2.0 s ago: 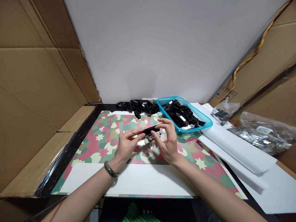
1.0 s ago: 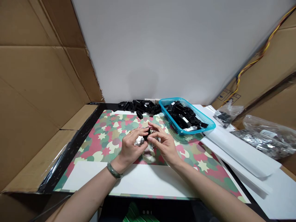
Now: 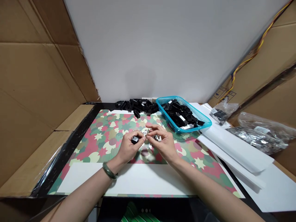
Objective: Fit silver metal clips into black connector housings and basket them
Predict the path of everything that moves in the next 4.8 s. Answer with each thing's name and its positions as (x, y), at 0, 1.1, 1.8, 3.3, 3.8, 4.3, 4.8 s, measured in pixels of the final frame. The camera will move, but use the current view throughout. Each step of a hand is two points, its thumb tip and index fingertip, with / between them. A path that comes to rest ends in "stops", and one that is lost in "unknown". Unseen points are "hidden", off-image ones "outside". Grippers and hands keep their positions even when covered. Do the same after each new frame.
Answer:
black connector housing with white label: (135, 140) (134, 138) (142, 141) (143, 141) (143, 140) (147, 136) (148, 136)
left hand: (146, 137)/(144, 142) (145, 136)/(143, 142) (148, 140)/(152, 135) (150, 143)/(153, 130) (149, 142)/(152, 130) (149, 141)/(148, 130) (150, 142)/(146, 128)
right hand: (146, 136)/(146, 138) (147, 134)/(146, 139) (146, 135)/(146, 140) (146, 137)/(146, 142) (145, 142)/(142, 146) (149, 138)/(149, 133) (148, 135)/(147, 131)

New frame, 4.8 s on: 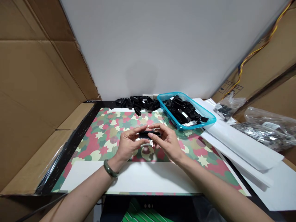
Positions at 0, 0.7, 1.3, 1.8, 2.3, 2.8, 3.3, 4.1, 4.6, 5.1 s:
black connector housing with white label: (149, 134) (151, 144) (150, 145) (150, 145) (150, 146) (151, 146) (152, 146) (150, 140) (152, 140) (152, 142)
left hand: (151, 141)/(147, 125) (151, 145)/(148, 122) (151, 147)/(148, 123) (151, 147)/(149, 123) (151, 147)/(149, 123) (151, 148)/(150, 123) (151, 147)/(149, 122) (149, 144)/(147, 120) (148, 140)/(146, 128) (147, 140)/(146, 125)
right hand: (149, 133)/(148, 129) (148, 148)/(140, 139) (148, 148)/(140, 141) (148, 148)/(141, 141) (148, 147)/(141, 140) (147, 151)/(141, 141) (149, 155)/(141, 142) (148, 142)/(143, 138) (150, 142)/(147, 138) (149, 141)/(145, 139)

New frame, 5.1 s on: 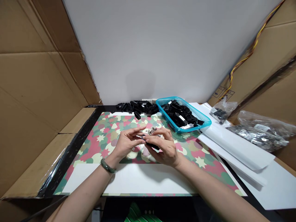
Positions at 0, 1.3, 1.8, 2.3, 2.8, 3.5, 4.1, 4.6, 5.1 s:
black connector housing with white label: (151, 144) (150, 141) (149, 140) (150, 137) (152, 133) (150, 134) stops
left hand: (147, 142)/(146, 128) (144, 138)/(141, 125) (145, 137)/(141, 125) (145, 138)/(141, 126) (143, 134)/(143, 132) (142, 134)/(142, 134) (142, 131)/(141, 132) (140, 130)/(140, 129) (141, 131)/(139, 129)
right hand: (149, 143)/(144, 140) (144, 143)/(142, 135) (142, 142)/(142, 134) (145, 139)/(147, 129) (148, 133)/(150, 126) (148, 133)/(147, 130) (148, 132)/(147, 131) (149, 131)/(147, 131) (149, 131)/(146, 129)

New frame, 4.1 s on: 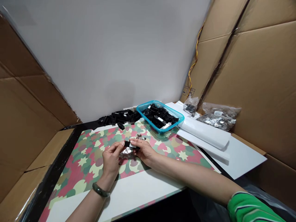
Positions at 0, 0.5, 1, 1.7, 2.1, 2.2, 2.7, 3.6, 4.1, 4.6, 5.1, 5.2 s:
black connector housing with white label: (131, 145) (131, 144) (131, 144) (128, 143) (127, 142) (126, 142) (127, 142) (123, 140) (125, 140) stops
left hand: (124, 142)/(124, 143) (122, 141)/(123, 140) (123, 141)/(122, 140) (119, 141)/(118, 140) (119, 140)/(118, 139) (119, 140)/(118, 139) (126, 142)/(121, 140) (120, 140)/(115, 140) (121, 140)/(117, 140) stops
right hand: (130, 141)/(131, 140) (130, 140)/(130, 139) (130, 140)/(128, 138) (132, 137)/(130, 138) (133, 135)/(133, 135) (129, 141)/(131, 135) (128, 144)/(129, 139) (135, 136)/(136, 133) (132, 139)/(134, 138) (133, 136)/(134, 136) (131, 139)/(130, 138) (131, 139)/(131, 138)

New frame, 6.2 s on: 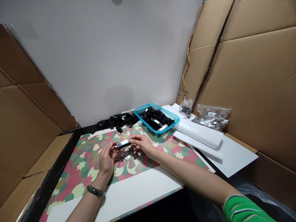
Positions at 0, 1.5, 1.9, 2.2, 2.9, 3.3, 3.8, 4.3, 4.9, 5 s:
black connector housing with white label: (124, 143) (124, 143) (125, 143) (126, 141) (131, 138) (152, 117) hidden hidden hidden hidden
left hand: (113, 141)/(117, 143) (117, 142)/(116, 143) (120, 143)/(117, 143) (121, 145)/(119, 144) (117, 147)/(120, 148) (120, 148)/(122, 149) (123, 149)/(125, 150) (121, 148)/(123, 148) (119, 147)/(122, 147) (118, 146)/(120, 145)
right hand: (128, 141)/(129, 141) (130, 138)/(130, 140) (129, 138)/(129, 139) (129, 137)/(130, 144) (132, 133)/(134, 135) (150, 119)/(151, 116) (147, 116)/(148, 114) (150, 117)/(150, 115) (132, 149)/(132, 147) (132, 148)/(132, 148)

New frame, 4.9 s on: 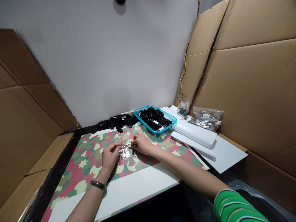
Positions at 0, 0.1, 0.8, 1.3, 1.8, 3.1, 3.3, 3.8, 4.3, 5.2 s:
black connector housing with white label: (119, 129) (119, 129) (116, 129) (118, 136) (124, 139) (125, 140) (124, 140) (123, 140) (121, 143) (128, 152)
left hand: (120, 146)/(122, 146) (119, 145)/(121, 144) (121, 129)/(118, 128) (116, 136)/(116, 135) (122, 140)/(123, 138) (122, 141)/(123, 138) (121, 140)/(122, 138) (120, 140)/(121, 138) (120, 140)/(121, 135) (132, 143)/(133, 143)
right hand: (132, 148)/(132, 147) (132, 147)/(132, 147) (132, 143)/(133, 145) (132, 139)/(133, 143) (131, 140)/(133, 142) (136, 144)/(134, 146) (135, 144)/(134, 146) (134, 140)/(133, 141) (133, 139)/(132, 140) (131, 141)/(131, 141)

